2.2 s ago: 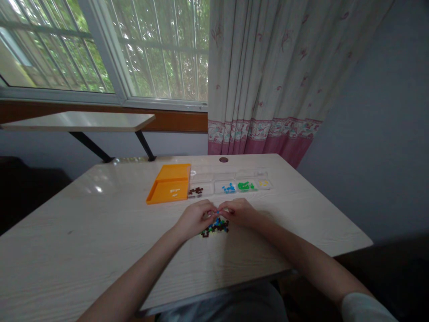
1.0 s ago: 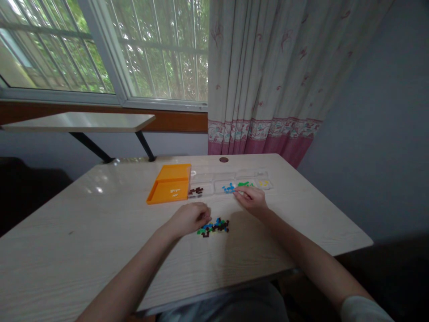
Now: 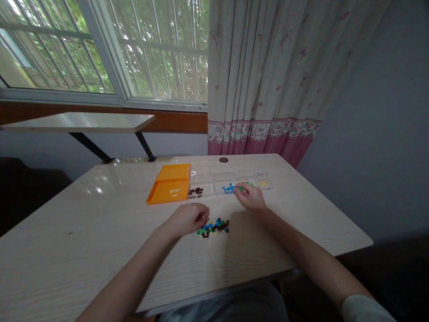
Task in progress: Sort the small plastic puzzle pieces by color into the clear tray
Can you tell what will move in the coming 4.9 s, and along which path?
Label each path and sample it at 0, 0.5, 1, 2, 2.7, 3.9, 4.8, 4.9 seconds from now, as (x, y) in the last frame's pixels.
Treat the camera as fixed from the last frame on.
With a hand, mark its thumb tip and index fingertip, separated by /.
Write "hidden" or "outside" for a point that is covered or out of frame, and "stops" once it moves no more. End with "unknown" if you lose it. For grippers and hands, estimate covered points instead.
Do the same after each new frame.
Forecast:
small yellow puzzle piece: hidden hidden (215, 209) (218, 209) (238, 191) (262, 181) hidden hidden
left hand: (205, 219)/(205, 222) (203, 219)/(203, 222) (214, 209)/(212, 213) (218, 209)/(216, 211) (211, 220)/(212, 222) (204, 217)/(207, 220) stops
right hand: (236, 189)/(235, 189) (239, 186)/(238, 185) (223, 205)/(221, 203) (220, 212)/(219, 210) (239, 192)/(238, 192) (265, 181)/(264, 181) (227, 209)/(225, 209) (224, 214)/(222, 213)

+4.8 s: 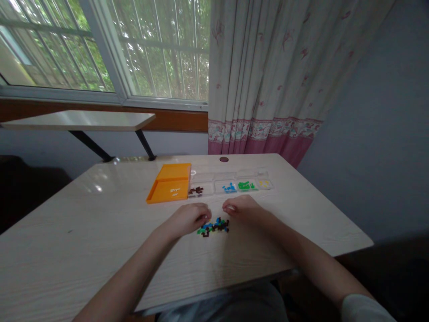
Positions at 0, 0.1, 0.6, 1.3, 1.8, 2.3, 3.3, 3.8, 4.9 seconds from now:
small yellow puzzle piece: hidden hidden hidden (218, 208) (228, 197) (237, 191) (248, 183) (266, 180) hidden
left hand: (206, 218)/(210, 221) (207, 219)/(209, 222) (210, 219)/(212, 222) (218, 209)/(218, 214) (212, 218)/(220, 220) (212, 218)/(215, 220) (209, 218)/(213, 219) (207, 217)/(209, 218) (213, 210)/(214, 212)
right hand: (227, 209)/(225, 208) (224, 213)/(222, 212) (223, 214)/(220, 214) (220, 211)/(217, 210) (229, 199)/(228, 199) (238, 192)/(236, 191) (250, 185)/(248, 184) (270, 179)/(268, 178) (221, 213)/(219, 208)

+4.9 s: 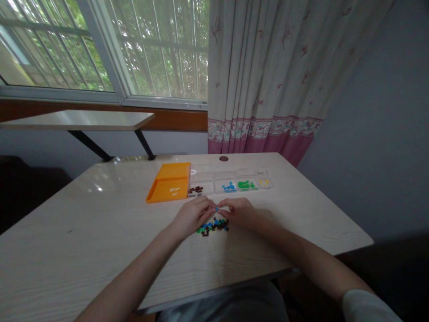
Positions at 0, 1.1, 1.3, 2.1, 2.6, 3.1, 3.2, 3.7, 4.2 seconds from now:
small blue puzzle piece: (217, 208) (236, 190) (239, 185) (239, 186) (235, 184) hidden hidden hidden hidden
left hand: (213, 210)/(214, 211) (212, 214)/(213, 217) (212, 217)/(215, 219) (211, 218)/(215, 220) (210, 216)/(211, 219) (210, 217)/(211, 218) (210, 216)/(212, 218) (214, 213)/(214, 214) (214, 213)/(216, 212)
right hand: (221, 212)/(219, 207) (235, 192)/(235, 189) (241, 188)/(241, 185) (241, 189)/(240, 185) (238, 185)/(237, 183) (229, 197)/(228, 197) (225, 205)/(223, 204) (220, 213)/(218, 209) (221, 213)/(220, 210)

